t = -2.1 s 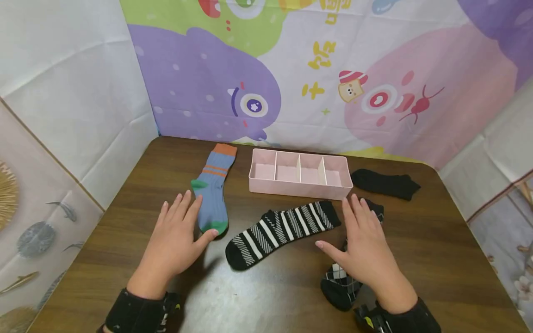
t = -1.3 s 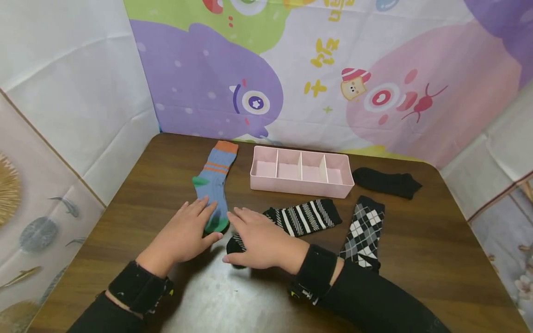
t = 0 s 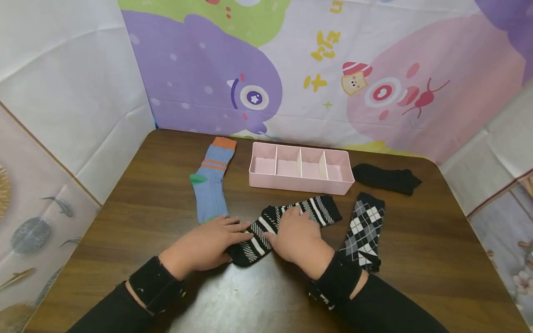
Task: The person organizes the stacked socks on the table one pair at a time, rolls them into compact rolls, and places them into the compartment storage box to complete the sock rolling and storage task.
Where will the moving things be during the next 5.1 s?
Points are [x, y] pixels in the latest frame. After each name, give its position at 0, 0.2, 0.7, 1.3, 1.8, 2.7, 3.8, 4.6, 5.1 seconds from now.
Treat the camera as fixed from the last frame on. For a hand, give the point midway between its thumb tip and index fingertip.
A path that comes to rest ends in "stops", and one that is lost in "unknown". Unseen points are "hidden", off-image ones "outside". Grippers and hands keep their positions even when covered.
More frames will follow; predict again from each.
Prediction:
black and white striped socks: [277, 223] [277, 225] [275, 228] [270, 235] [271, 235] [270, 236] [274, 236] [275, 233] [276, 232]
left hand: [240, 242] [241, 243] [244, 252] [269, 282] [271, 282] [265, 278] [263, 271] [264, 275] [265, 269]
right hand: [273, 220] [284, 219] [278, 220] [269, 224] [275, 231] [272, 289] [273, 288] [274, 276] [277, 274]

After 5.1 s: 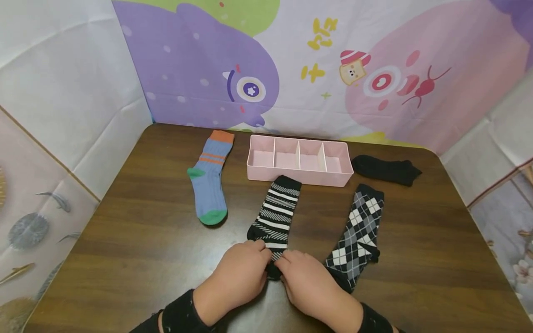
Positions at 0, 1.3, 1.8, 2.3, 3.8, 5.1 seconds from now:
black and white striped socks: [274, 227] [276, 228] [279, 232] stops
right hand: [276, 267] [271, 265] [272, 264] [273, 262] [271, 257] [274, 250]

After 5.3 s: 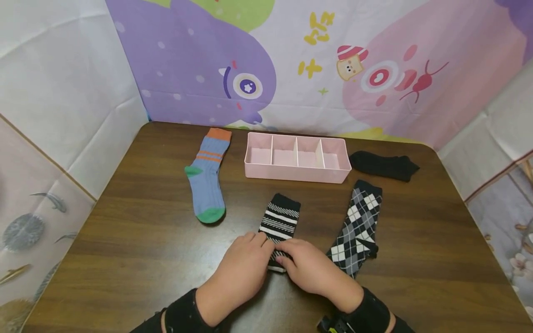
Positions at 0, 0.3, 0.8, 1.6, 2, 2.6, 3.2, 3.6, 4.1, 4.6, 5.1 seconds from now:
black and white striped socks: [279, 233] [278, 233] [276, 231] [278, 234] [279, 236] [278, 238] [275, 240] stops

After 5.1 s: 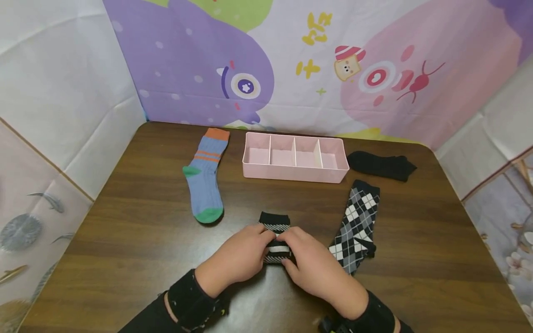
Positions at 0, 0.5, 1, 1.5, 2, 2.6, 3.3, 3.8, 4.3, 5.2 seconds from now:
left hand: [268, 240] [267, 240] [263, 248] [262, 245] [262, 238] [267, 244] [266, 227] [262, 234] [263, 241] [262, 249]
right hand: [276, 245] [273, 249] [272, 249] [271, 244] [271, 241] [271, 240] [270, 238] [270, 236] [267, 241] [270, 250]

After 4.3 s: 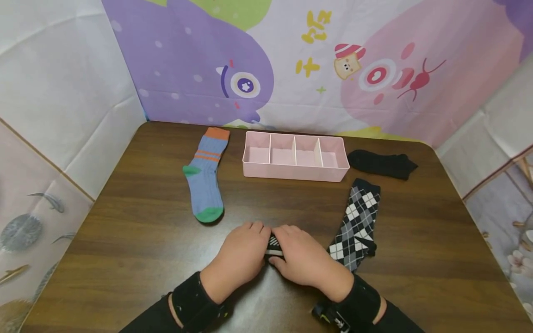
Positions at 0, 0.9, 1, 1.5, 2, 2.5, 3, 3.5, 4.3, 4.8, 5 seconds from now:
black and white striped socks: [273, 245] [272, 253] [272, 252] [273, 247] [272, 243] [273, 237] [273, 228] [277, 229] [277, 227] [273, 210] [275, 191]
left hand: [264, 240] [262, 248] [262, 249] [262, 247] [261, 242] [263, 239] [264, 227] [267, 228] [272, 226] [256, 164] [248, 147]
right hand: [267, 241] [270, 250] [270, 250] [274, 248] [269, 238] [271, 233] [271, 223] [272, 223] [274, 223] [277, 209] [277, 190]

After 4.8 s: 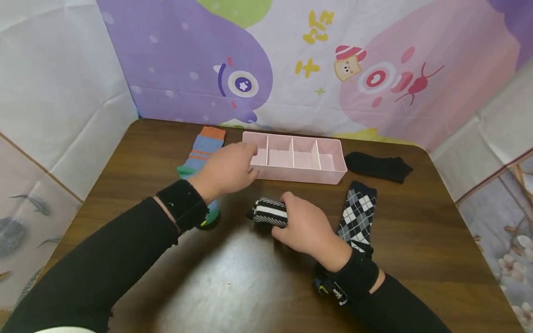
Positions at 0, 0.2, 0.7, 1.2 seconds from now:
black and white striped socks: [271, 213] [273, 194] [278, 144] [259, 139]
left hand: [253, 165] [246, 147] [240, 155] [239, 157]
right hand: [274, 212] [275, 193] [280, 153] [263, 146]

